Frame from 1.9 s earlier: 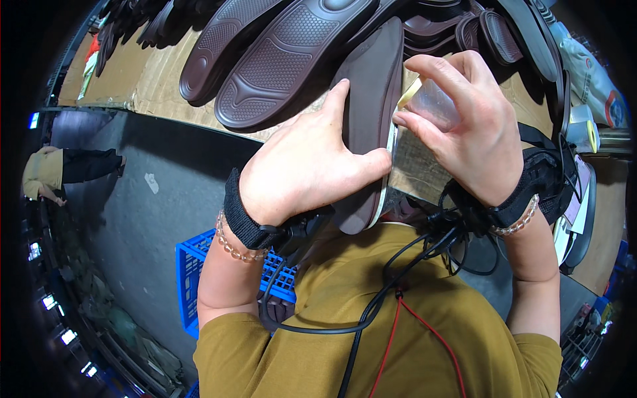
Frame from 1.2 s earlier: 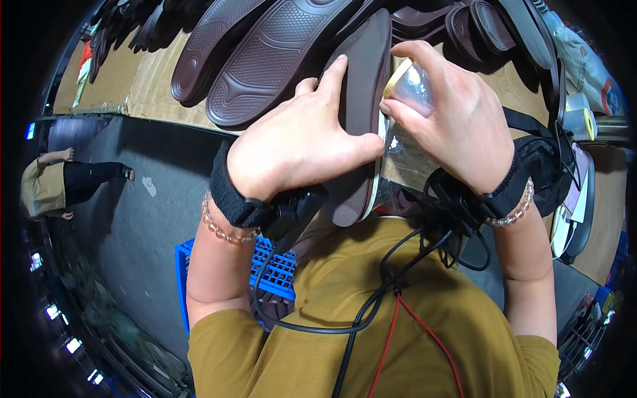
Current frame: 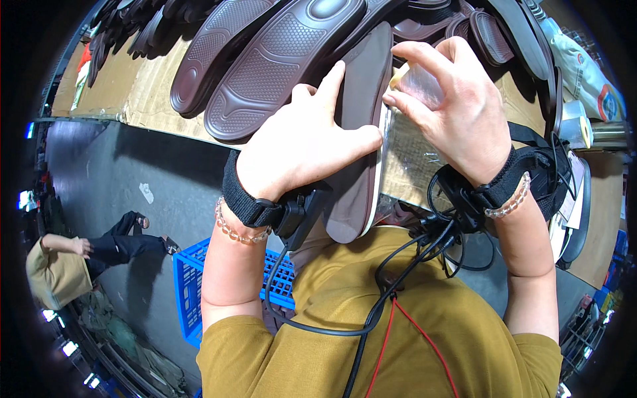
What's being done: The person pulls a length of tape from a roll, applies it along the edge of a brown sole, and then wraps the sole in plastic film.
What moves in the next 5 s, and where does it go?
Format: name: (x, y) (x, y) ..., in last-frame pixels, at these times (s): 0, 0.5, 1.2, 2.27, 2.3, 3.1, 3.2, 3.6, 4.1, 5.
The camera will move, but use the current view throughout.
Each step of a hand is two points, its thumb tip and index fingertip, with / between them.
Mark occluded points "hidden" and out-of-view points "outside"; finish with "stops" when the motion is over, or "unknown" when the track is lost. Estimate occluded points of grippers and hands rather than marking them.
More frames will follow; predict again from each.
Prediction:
brown shoe sole: (362, 119) (367, 146) (356, 113) (352, 121) (350, 124) (355, 139) (350, 139) (348, 141) (352, 138) (356, 141)
roll of clear film with yellow tape edge: (417, 85) (414, 87) (415, 83) (407, 120) (407, 120) (413, 81) (408, 80) (410, 125) (410, 125) (426, 90)
left hand: (371, 138)/(328, 69) (391, 106)/(340, 44) (387, 97)/(348, 43) (367, 102)/(335, 45) (367, 103)/(336, 46) (371, 117)/(338, 54) (373, 118)/(337, 57) (370, 116)/(334, 58) (371, 114)/(336, 58) (374, 119)/(336, 59)
right hand: (397, 96)/(403, 55) (403, 93)/(402, 58) (378, 90)/(387, 65) (423, 60)/(428, 55) (408, 78)/(414, 69) (398, 112)/(395, 69) (399, 115)/(394, 71) (439, 151)/(459, 151) (462, 249)/(476, 229) (401, 107)/(401, 73)

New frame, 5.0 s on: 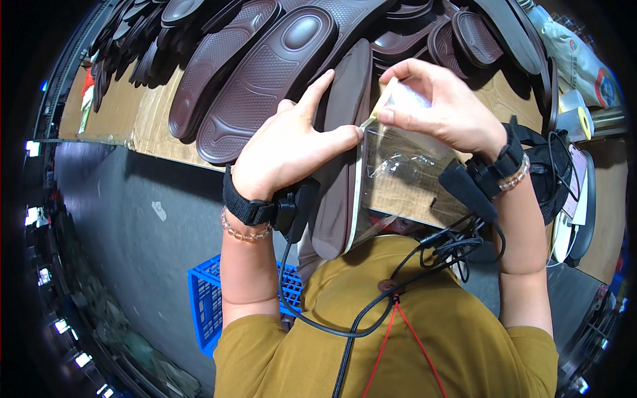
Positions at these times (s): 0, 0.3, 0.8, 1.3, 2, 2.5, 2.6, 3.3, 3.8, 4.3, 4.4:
brown shoe sole: (343, 159) (344, 159) (345, 158) (345, 159) (345, 146) (339, 150) (340, 148) (334, 147) (344, 142) (352, 148) (355, 149)
roll of clear film with yellow tape edge: (404, 103) (404, 73) (397, 72) (396, 73) (397, 75) (409, 62) (405, 59) (392, 66) (394, 56) (396, 64) (398, 64)
left hand: (356, 137)/(320, 79) (356, 137)/(321, 78) (355, 136)/(322, 77) (354, 134)/(318, 76) (361, 103)/(320, 72) (356, 112)/(322, 74) (357, 111)/(322, 74) (348, 119)/(317, 82) (361, 95)/(323, 65) (363, 110)/(342, 46) (367, 109)/(347, 42)
right hand: (379, 123)/(383, 87) (373, 96)/(392, 48) (374, 90)/(391, 41) (371, 90)/(390, 42) (372, 90)/(386, 41) (375, 78)/(397, 31) (372, 76)/(393, 30) (357, 81)/(374, 37) (366, 72)/(379, 32) (369, 73)/(378, 37) (375, 68)/(379, 35)

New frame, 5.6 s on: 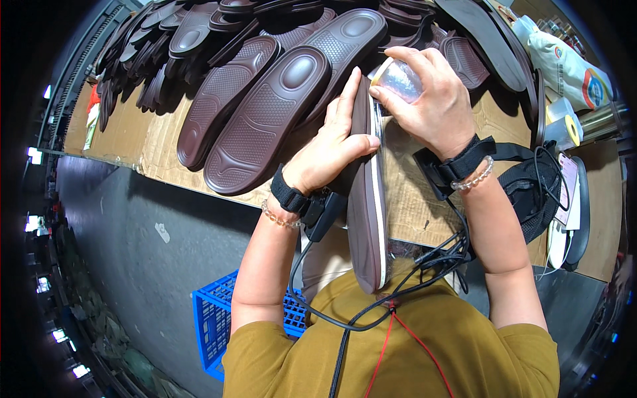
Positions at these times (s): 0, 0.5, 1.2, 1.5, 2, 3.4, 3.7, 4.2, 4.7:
brown shoe sole: (367, 179) (374, 182) (374, 192) (372, 196) (372, 205) (372, 191) (378, 200) (386, 234) (483, 164)
roll of clear film with yellow tape edge: (397, 82) (393, 85) (440, 83) (430, 81) (427, 95) (447, 142) (456, 112) (465, 134) (600, 136)
left hand: (375, 146)/(354, 72) (373, 128)/(362, 78) (385, 150)/(344, 50) (383, 154)/(343, 53) (380, 154)/(360, 72) (392, 209)/(375, 125) (395, 219)/(377, 125) (401, 257)/(394, 134) (466, 214)/(562, 74)
right hand: (379, 89)/(390, 52) (377, 91)/(389, 56) (407, 104)/(415, 27) (401, 97)/(410, 27) (396, 108)/(402, 40) (419, 150)/(417, 88) (419, 128)/(434, 59) (419, 157)/(440, 74) unknown

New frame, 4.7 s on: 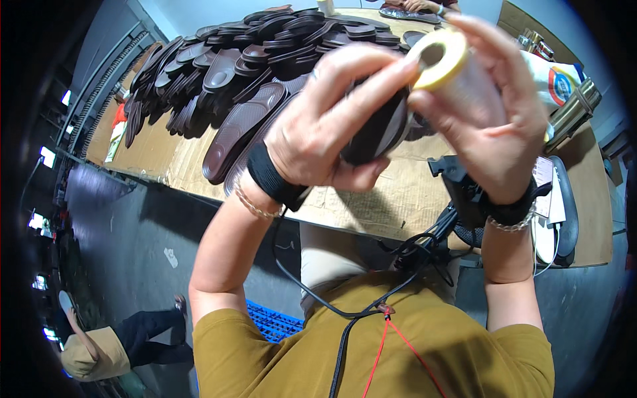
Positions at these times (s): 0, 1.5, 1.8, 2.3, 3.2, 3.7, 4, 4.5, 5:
brown shoe sole: (378, 124) (367, 188) (366, 184) (368, 186) (357, 225) (358, 231) (357, 234) (349, 220) (344, 193)
roll of clear film with yellow tape edge: (458, 82) (448, 129) (450, 129) (456, 132) (422, 195) (431, 175) (425, 178) (407, 197) (385, 201)
left hand: (388, 164)/(407, 63) (386, 224)/(368, 117) (384, 222)/(368, 116) (386, 225)/(374, 119) (377, 255)/(357, 168) (374, 272)/(354, 175) (376, 275)/(351, 174) (362, 256)/(342, 178) (353, 237)/(341, 173)
right hand: (415, 100)/(450, 23) (417, 147)/(435, 69) (416, 148)/(439, 67) (421, 146)/(444, 65) (392, 224)/(416, 156) (401, 196)/(426, 139) (397, 195)/(420, 144) (391, 210)/(409, 170) (373, 222)/(383, 176)

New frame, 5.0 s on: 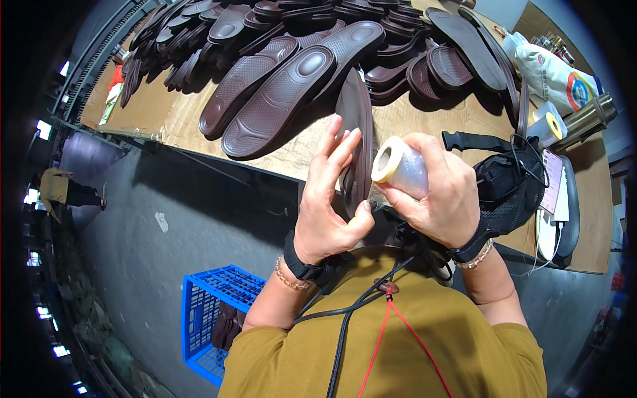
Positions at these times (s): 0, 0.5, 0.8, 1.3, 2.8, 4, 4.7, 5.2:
brown shoe sole: (358, 154) (354, 157) (356, 154) (357, 153) (359, 143) (354, 146) (354, 144) (356, 139)
roll of clear film with yellow tape edge: (403, 167) (397, 179) (404, 150) (410, 152) (408, 121) (404, 122) (393, 139) (399, 116)
left hand: (363, 204)/(358, 131) (359, 207)/(363, 140) (362, 205)/(364, 134) (365, 203)/(362, 128) (365, 198)/(361, 104) (367, 195)/(361, 124) (364, 173)/(349, 118) (364, 171)/(354, 113)
right hand: (387, 189)/(404, 140) (381, 200)/(390, 154) (381, 170)/(398, 129) (384, 169)/(406, 122) (379, 135)/(402, 105) (379, 138)/(397, 104) (375, 156)/(387, 117) (379, 126)/(393, 96)

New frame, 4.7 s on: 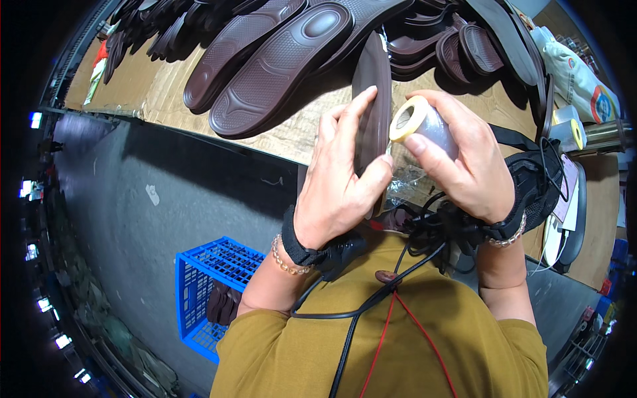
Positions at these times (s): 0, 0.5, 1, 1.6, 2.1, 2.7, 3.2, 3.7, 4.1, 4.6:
brown shoe sole: (373, 127) (376, 121) (375, 122) (374, 112) (378, 115) (379, 112) (378, 126) stops
roll of clear film with yellow tape edge: (425, 129) (433, 101) (430, 104) (422, 104) (429, 84) (424, 86) (430, 81) (422, 71) (415, 73) (426, 79)
left hand: (384, 164)/(369, 94) (383, 161)/(375, 88) (383, 162)/(374, 89) (384, 127)/(369, 84) (387, 130)/(370, 83) (385, 121)/(372, 75) (386, 111)/(364, 72) (384, 114)/(368, 69) (382, 98)/(362, 64) (376, 94)/(359, 63)
right hand: (401, 148)/(418, 100) (407, 110)/(428, 76) (408, 110)/(429, 75) (403, 106)/(421, 71) (401, 98)/(420, 55) (402, 94)/(421, 57) (403, 83)/(406, 65) (407, 79)/(414, 44) (400, 77)/(410, 47) (400, 68)/(404, 55)

